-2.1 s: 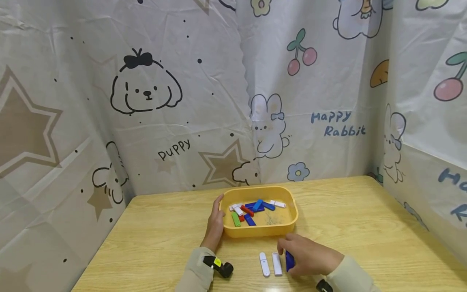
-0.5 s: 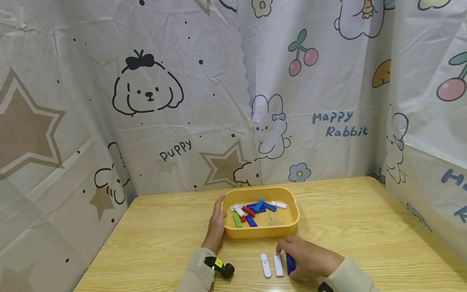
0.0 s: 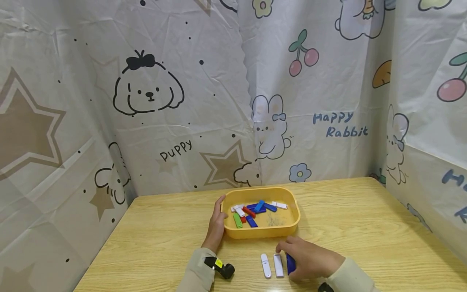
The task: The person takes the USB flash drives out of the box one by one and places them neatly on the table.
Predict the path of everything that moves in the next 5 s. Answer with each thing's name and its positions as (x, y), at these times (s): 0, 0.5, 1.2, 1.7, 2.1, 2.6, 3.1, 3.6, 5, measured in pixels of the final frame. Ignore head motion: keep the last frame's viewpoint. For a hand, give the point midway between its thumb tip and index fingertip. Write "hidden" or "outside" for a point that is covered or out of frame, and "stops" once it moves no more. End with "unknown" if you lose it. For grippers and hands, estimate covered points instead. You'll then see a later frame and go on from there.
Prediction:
dark blue USB flash drive: (252, 221) (252, 221) (252, 221) (252, 221) (250, 221) (250, 222) (250, 220) (250, 218) (289, 236)
right hand: (276, 261) (270, 246) (252, 221) (244, 215) (243, 219) (243, 221) (243, 220) (242, 219) (276, 234)

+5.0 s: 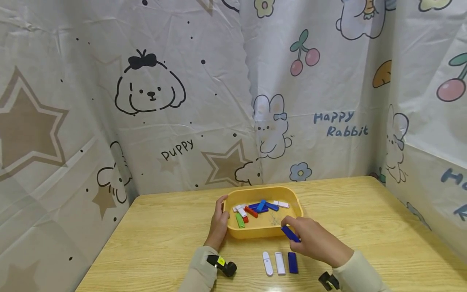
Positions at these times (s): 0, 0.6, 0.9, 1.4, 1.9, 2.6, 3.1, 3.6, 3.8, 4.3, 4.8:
dark blue USB flash drive: (290, 234) (300, 248) (303, 251) (303, 254) (302, 255) (303, 257) (303, 257) (304, 259) (305, 259) (306, 263) (306, 263)
right hand: (278, 232) (291, 249) (294, 251) (295, 254) (295, 254) (294, 254) (293, 253) (293, 253) (292, 253) (290, 247) (283, 227)

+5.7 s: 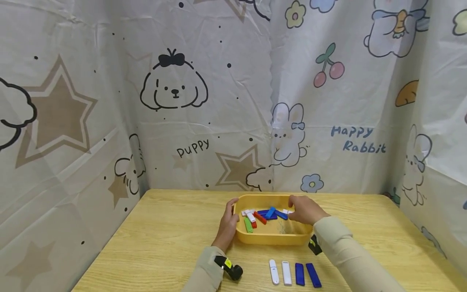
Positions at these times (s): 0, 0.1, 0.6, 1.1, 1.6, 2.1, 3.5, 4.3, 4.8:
white USB flash drive: (287, 212) (287, 212) (286, 212) hidden hidden hidden (304, 219) (319, 248) (321, 259)
right hand: (282, 210) (281, 210) (282, 210) (284, 212) (285, 215) (285, 215) (295, 218) (308, 248) (312, 259)

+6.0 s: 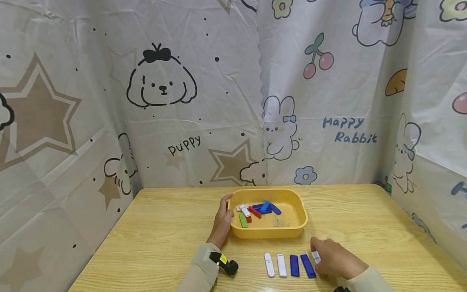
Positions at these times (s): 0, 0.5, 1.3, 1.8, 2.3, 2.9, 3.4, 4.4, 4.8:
right hand: (307, 257) (308, 257) (308, 256) (307, 256) (306, 255) (303, 246) (294, 229) (262, 199) (259, 200)

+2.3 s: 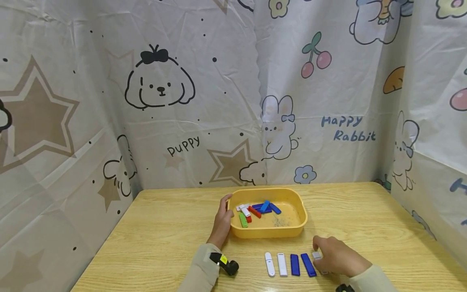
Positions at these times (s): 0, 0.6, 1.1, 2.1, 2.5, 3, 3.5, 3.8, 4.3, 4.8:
right hand: (306, 254) (303, 245) (294, 228) (262, 198) (258, 200) (255, 202) (256, 206) (257, 207) (258, 209) (256, 204)

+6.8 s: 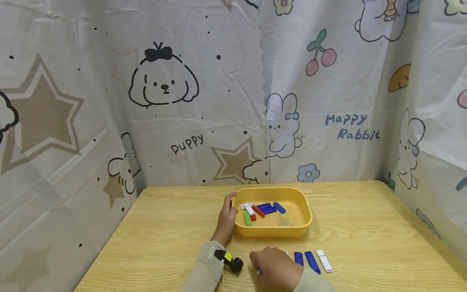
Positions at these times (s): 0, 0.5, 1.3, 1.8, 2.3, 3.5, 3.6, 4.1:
right hand: (252, 269) (253, 267) (253, 267) (253, 266) (254, 266) (254, 221) (252, 217) (248, 204)

